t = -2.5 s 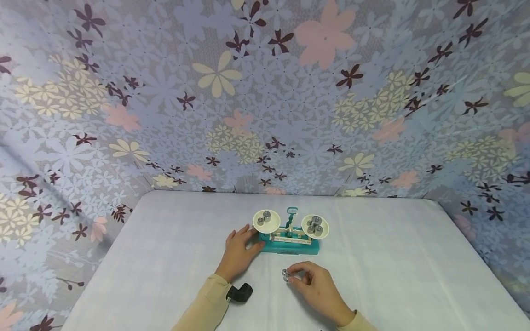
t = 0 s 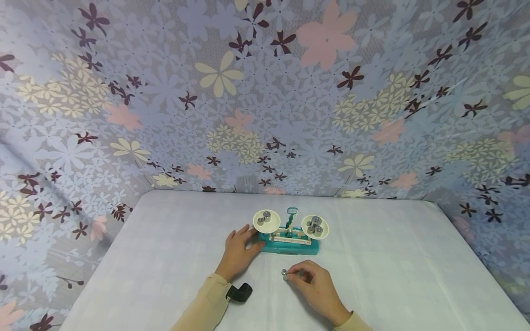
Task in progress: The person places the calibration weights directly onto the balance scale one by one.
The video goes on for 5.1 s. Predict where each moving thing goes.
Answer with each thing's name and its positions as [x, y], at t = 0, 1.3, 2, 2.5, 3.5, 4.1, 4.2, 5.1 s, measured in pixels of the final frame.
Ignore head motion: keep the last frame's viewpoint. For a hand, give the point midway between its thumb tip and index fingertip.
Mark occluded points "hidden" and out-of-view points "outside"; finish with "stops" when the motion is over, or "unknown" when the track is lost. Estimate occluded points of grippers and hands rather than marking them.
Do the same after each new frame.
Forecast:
small gray calibration weight: [286, 277] [286, 262] [280, 252] [275, 244] [269, 235] [271, 228] stops
right hand: [293, 273] [293, 259] [288, 249] [283, 242] [277, 233] [279, 225] stops

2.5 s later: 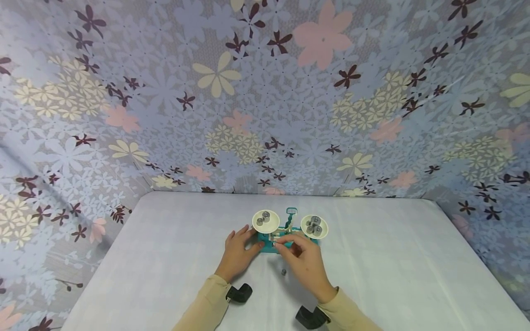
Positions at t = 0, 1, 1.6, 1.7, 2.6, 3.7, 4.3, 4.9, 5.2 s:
small gray calibration weight: [274, 244] [268, 235] [270, 228] stops
right hand: [283, 242] [276, 232] [278, 225] [278, 225] [277, 223] [287, 238] [290, 250] [290, 263] [289, 266]

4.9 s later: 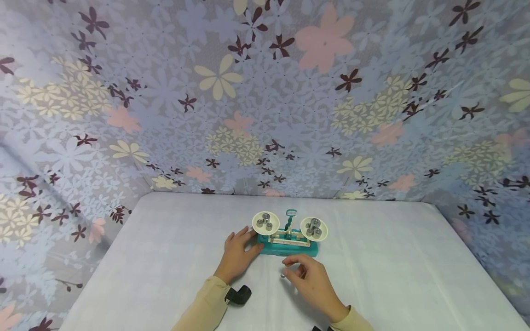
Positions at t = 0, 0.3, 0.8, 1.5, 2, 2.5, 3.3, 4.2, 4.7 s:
small gray calibration weight: [282, 275] [282, 275] [283, 272] [283, 274] [282, 274] [282, 274] [282, 271] [277, 260] [271, 253]
right hand: [289, 265] [288, 268] [289, 271] [289, 271] [289, 271] [289, 271] [290, 267] [284, 258] [279, 250]

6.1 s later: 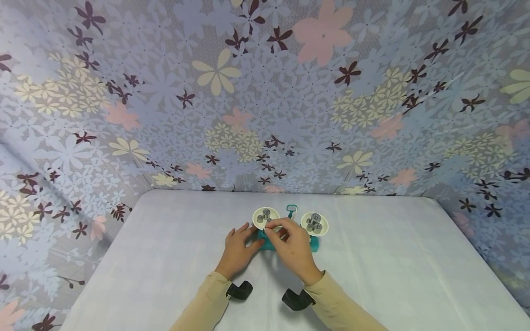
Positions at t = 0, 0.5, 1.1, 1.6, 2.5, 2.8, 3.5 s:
right hand: [273, 227] [271, 224] [270, 222] [270, 222] [273, 223] [278, 225] [296, 239]

